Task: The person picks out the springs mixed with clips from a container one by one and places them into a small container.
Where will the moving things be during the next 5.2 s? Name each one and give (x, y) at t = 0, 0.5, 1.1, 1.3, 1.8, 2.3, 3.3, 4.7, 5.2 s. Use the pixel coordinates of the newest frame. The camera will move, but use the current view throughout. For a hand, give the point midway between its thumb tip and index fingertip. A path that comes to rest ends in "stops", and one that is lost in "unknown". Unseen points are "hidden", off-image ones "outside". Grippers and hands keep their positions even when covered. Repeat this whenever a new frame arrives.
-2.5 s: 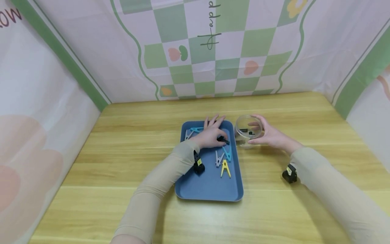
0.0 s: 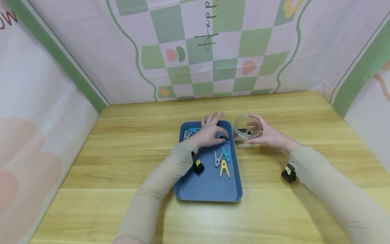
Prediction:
dark green spring: (224, 138) (224, 136) (223, 131) (224, 130) (231, 125) (241, 123) (246, 125) (246, 131) (246, 131)
left hand: (233, 139) (233, 137) (233, 132) (234, 131) (242, 126) (250, 124) (256, 127) (250, 122) (243, 122)

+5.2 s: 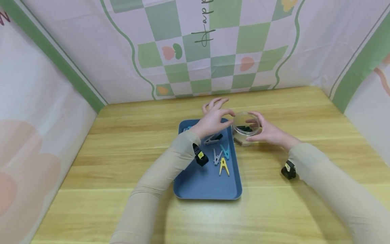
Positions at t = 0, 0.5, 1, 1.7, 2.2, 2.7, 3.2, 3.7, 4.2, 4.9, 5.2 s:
left hand: (242, 119) (238, 120) (234, 122) (231, 128) (230, 133) (229, 137) stops

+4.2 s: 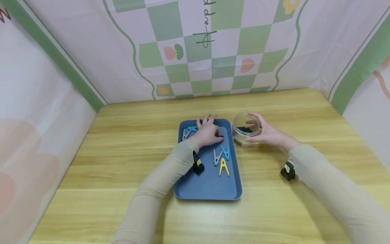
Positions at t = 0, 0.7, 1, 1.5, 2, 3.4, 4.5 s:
dark brown spring: (219, 136) (219, 135) (219, 135) (218, 133) (218, 132) (221, 123) (239, 122)
left hand: (229, 139) (229, 138) (230, 138) (229, 136) (228, 134) (230, 126) (248, 124)

